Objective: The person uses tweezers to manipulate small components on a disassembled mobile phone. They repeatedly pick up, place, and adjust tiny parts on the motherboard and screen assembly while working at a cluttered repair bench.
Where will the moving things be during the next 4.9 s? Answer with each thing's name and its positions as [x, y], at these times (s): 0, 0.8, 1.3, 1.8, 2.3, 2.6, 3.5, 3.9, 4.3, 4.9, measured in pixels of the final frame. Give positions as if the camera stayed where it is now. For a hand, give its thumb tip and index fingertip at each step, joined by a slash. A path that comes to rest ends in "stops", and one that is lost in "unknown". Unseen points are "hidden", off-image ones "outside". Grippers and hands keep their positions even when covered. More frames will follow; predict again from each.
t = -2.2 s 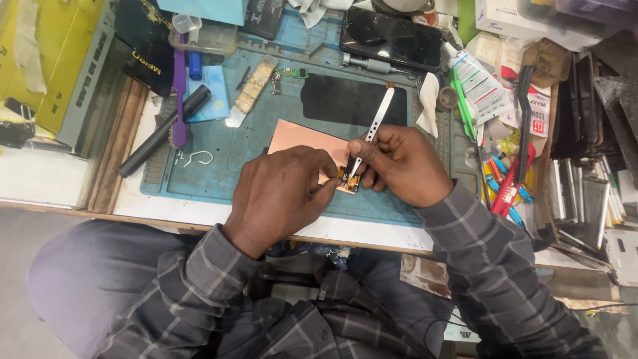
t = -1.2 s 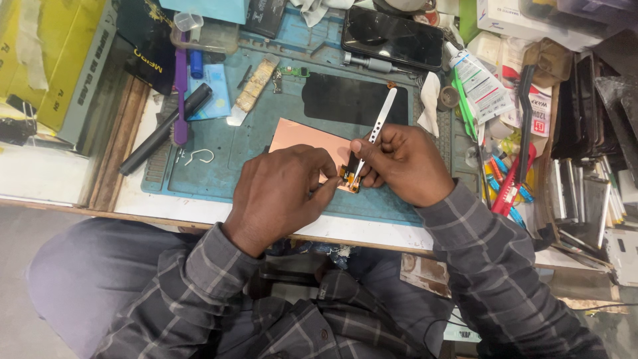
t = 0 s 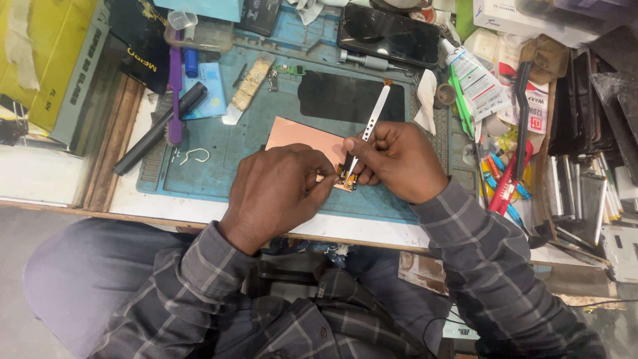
metal tweezers: [368, 131] [368, 130] [399, 110] [380, 166] [371, 168] [371, 167] [368, 167] [385, 157] [377, 161] [371, 165]
right hand: [350, 142]/[352, 157] [350, 142]/[351, 157] [387, 120]/[379, 137] [354, 181]/[355, 178] [348, 187]/[354, 181] [353, 188]/[358, 182] [348, 188]/[353, 183] [360, 179]/[357, 173] [356, 184]/[353, 174] [350, 184]/[352, 177]

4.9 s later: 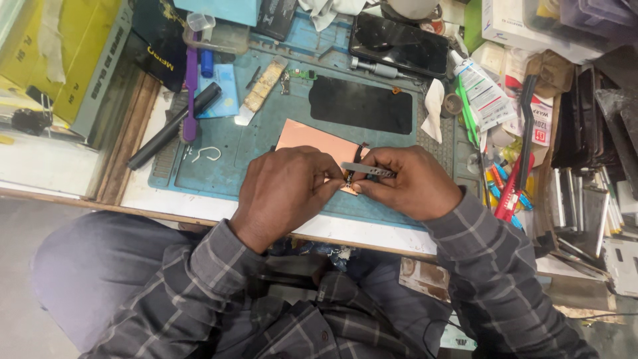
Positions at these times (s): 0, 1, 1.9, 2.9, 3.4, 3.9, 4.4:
metal tweezers: [378, 171] [380, 178] [382, 171] [380, 172] [378, 165] [375, 164] [383, 158]

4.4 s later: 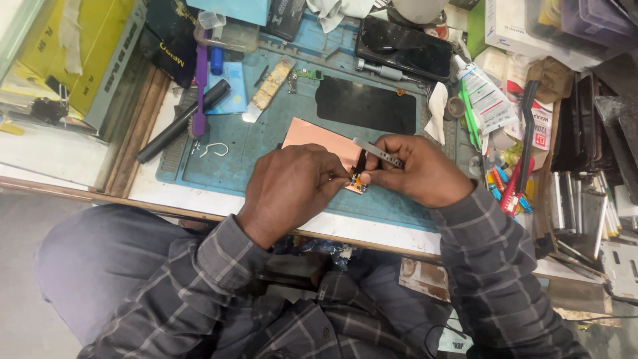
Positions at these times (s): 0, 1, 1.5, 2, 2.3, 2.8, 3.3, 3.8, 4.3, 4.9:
metal tweezers: [387, 157] [374, 162] [378, 163] [445, 148] [480, 168] [523, 166] [552, 177] [509, 156] [445, 136] [445, 114]
left hand: [343, 183]/[336, 177] [345, 183]/[337, 178] [345, 182]/[341, 176] [344, 184]/[350, 171] [350, 191]/[358, 184] [353, 196]/[348, 190] [356, 204]/[362, 182] [368, 176]/[368, 161] [371, 157]/[364, 139] [382, 173]/[371, 125]
right hand: [365, 179]/[368, 172] [355, 190]/[362, 182] [359, 185]/[357, 177] [422, 138]/[428, 116] [454, 145]/[440, 122] [497, 135]/[492, 112] [572, 151]/[528, 102] [472, 109]/[483, 90] [421, 125]/[425, 105] [422, 115]/[433, 93]

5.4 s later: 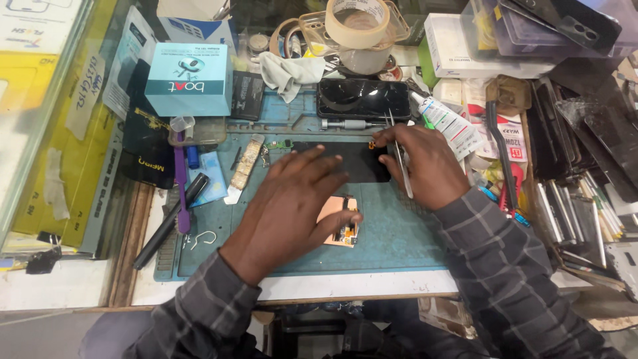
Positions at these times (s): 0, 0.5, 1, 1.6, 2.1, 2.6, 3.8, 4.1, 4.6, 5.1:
metal tweezers: [400, 155] [401, 166] [398, 169] [397, 191] [389, 201] [388, 201] [386, 201] [386, 203] [388, 205] [388, 208]
tiny gold phone component: hidden hidden hidden [359, 185] [348, 196] [349, 198] [348, 198] [348, 198] [348, 199] [349, 204]
left hand: [357, 217]/[342, 176] [359, 229]/[350, 209] [357, 233]/[351, 217] [352, 199]/[346, 187] [344, 199]/[343, 193] [342, 202]/[341, 201] [342, 205]/[344, 198] [342, 206]/[343, 199] [339, 204]/[340, 199] [346, 210]/[341, 203]
right hand: [382, 158]/[383, 142] [383, 168]/[387, 156] [380, 165]/[386, 156] [367, 191]/[385, 185] [356, 210]/[377, 204] [356, 208]/[374, 203] stops

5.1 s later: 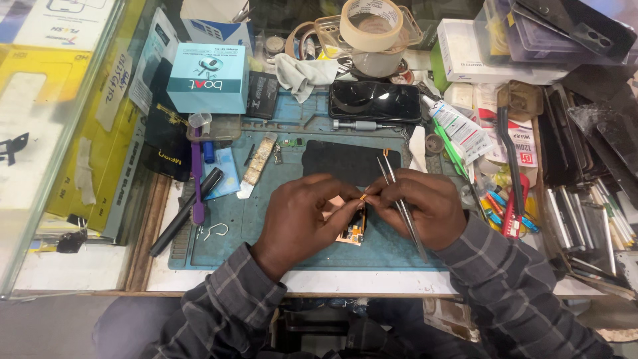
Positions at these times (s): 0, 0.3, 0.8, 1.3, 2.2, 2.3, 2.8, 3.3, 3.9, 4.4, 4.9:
right hand: [369, 206]/[384, 201] [369, 207]/[384, 202] [368, 204]/[384, 201] [365, 209]/[380, 202] [370, 204]/[382, 198] [372, 203]/[383, 195] [368, 204]/[376, 192] [368, 207]/[371, 194] stops

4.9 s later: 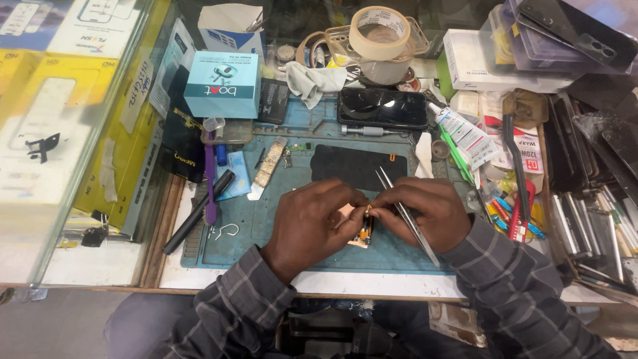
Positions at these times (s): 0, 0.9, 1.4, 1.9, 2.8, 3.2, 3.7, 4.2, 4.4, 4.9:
metal tweezers: [407, 216] [477, 148] [414, 207] [412, 207] [409, 209] [411, 211] [411, 208] [412, 207] [410, 206] [440, 170]
tiny gold phone component: [369, 208] [355, 180] [371, 204] [372, 207] [371, 209] [371, 209] [372, 206] [372, 206] [371, 206] hidden
left hand: [365, 213]/[360, 206] [349, 186]/[348, 180] [365, 209]/[363, 206] [364, 212]/[362, 207] [365, 214]/[361, 208] [366, 214]/[361, 208] [366, 213]/[362, 207] [365, 211]/[363, 205] [365, 212]/[363, 207] [368, 224]/[367, 220]
right hand: [375, 215]/[378, 204] [543, 148]/[453, 131] [379, 218]/[375, 198] [378, 218]/[378, 205] [376, 219]/[376, 207] [378, 219]/[379, 209] [378, 215]/[381, 205] [378, 214]/[382, 203] [378, 216]/[381, 204] [422, 158]/[422, 144]

